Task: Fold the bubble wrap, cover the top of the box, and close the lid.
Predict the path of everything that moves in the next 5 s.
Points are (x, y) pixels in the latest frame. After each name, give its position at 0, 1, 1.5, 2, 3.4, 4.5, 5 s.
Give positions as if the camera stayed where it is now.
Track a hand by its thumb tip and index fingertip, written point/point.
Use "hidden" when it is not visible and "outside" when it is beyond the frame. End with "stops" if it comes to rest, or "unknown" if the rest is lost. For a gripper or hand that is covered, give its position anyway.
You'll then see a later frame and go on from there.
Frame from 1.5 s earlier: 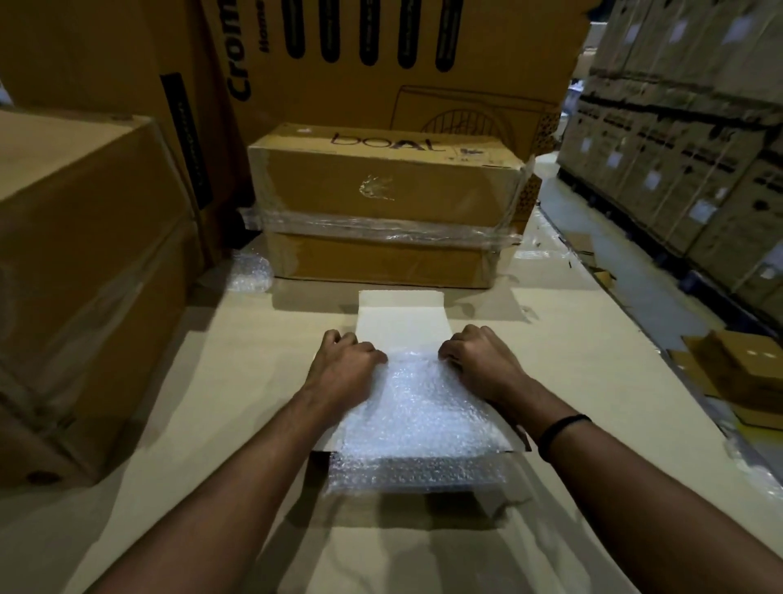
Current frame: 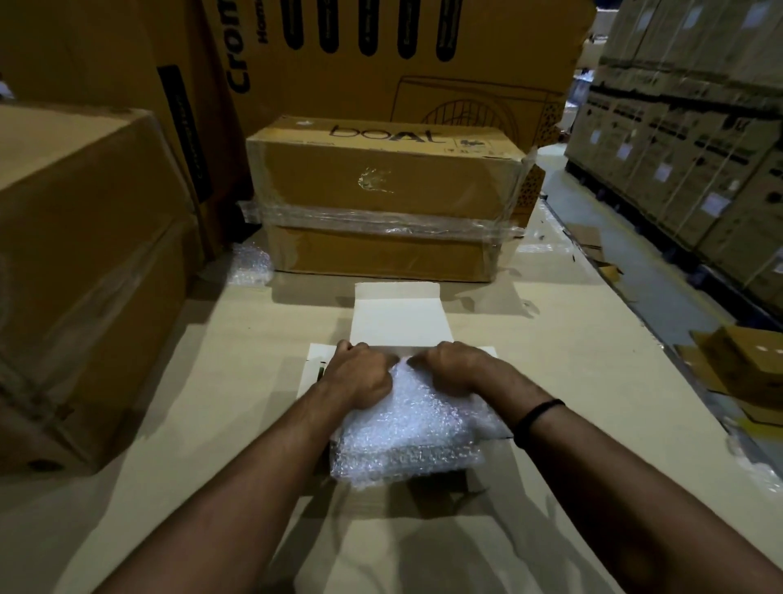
bubble wrap: (407, 423) (405, 413) (408, 412) (409, 412) (411, 389) (407, 390) (405, 393)
left hand: (387, 371)/(397, 361) (378, 355)/(386, 347) (373, 366)/(368, 365) (396, 456)/(385, 405) (379, 422)/(375, 406) (391, 432)/(395, 352) (386, 431)/(391, 351)
right hand: (429, 369)/(409, 357) (442, 352)/(427, 347) (458, 369)/(450, 370) (452, 458)/(446, 405) (461, 414)/(441, 376) (423, 399)/(414, 342) (437, 431)/(421, 351)

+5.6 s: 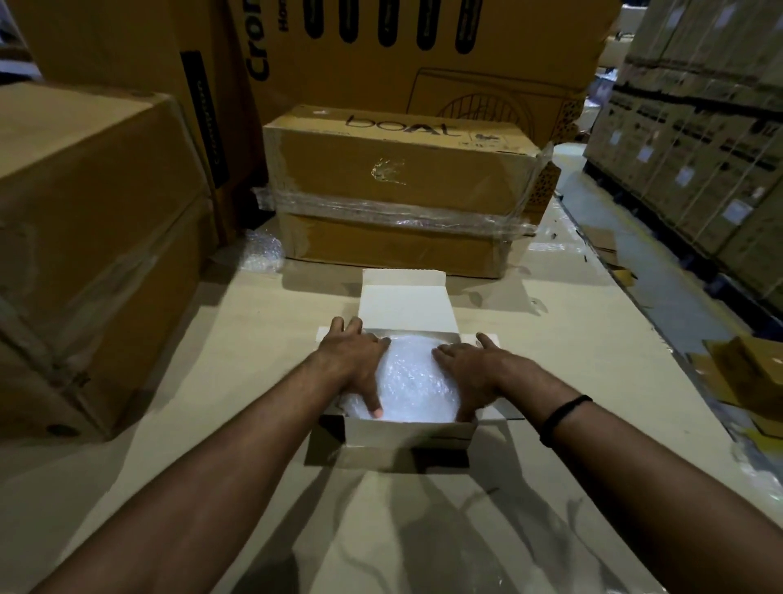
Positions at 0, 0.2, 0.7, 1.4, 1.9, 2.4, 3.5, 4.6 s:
left hand: (382, 414)/(388, 339) (385, 417)/(384, 352) (366, 381)/(366, 345) (364, 400)/(374, 341) (357, 378)/(367, 366) (371, 412)/(358, 419) (318, 364)/(305, 359) (402, 367)/(394, 337)
right hand: (457, 420)/(433, 343) (455, 418)/(429, 341) (458, 409)/(437, 333) (440, 358)/(417, 332) (421, 347)/(393, 334) (386, 344)/(355, 339) (432, 400)/(420, 361) (444, 356)/(449, 348)

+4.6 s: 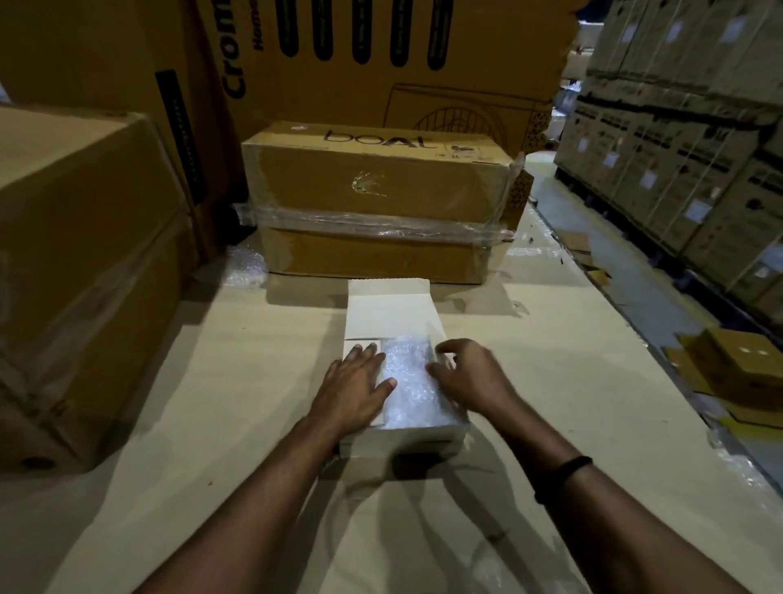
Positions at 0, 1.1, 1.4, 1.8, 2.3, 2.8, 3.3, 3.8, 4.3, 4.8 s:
small white cardboard box: (401, 402) (402, 398) (404, 397) (404, 396) (401, 403) (398, 392) (396, 393) (398, 394) (389, 354) (389, 347)
left hand: (391, 376)/(382, 347) (374, 383)/(368, 352) (373, 384)/(367, 352) (371, 383)/(358, 347) (356, 378)/(348, 346) (354, 417)/(348, 391) (379, 377)/(369, 349) (372, 422)/(360, 377) (332, 396)/(347, 355) (356, 388)/(349, 355)
right hand: (432, 362)/(436, 354) (433, 376)/(431, 361) (428, 312)/(429, 317) (445, 250)/(441, 248) (453, 386)/(446, 354) (448, 415)/(440, 388) (416, 375)/(423, 347) (408, 426)/(420, 387) (420, 391)/(421, 353) (415, 382)/(424, 351)

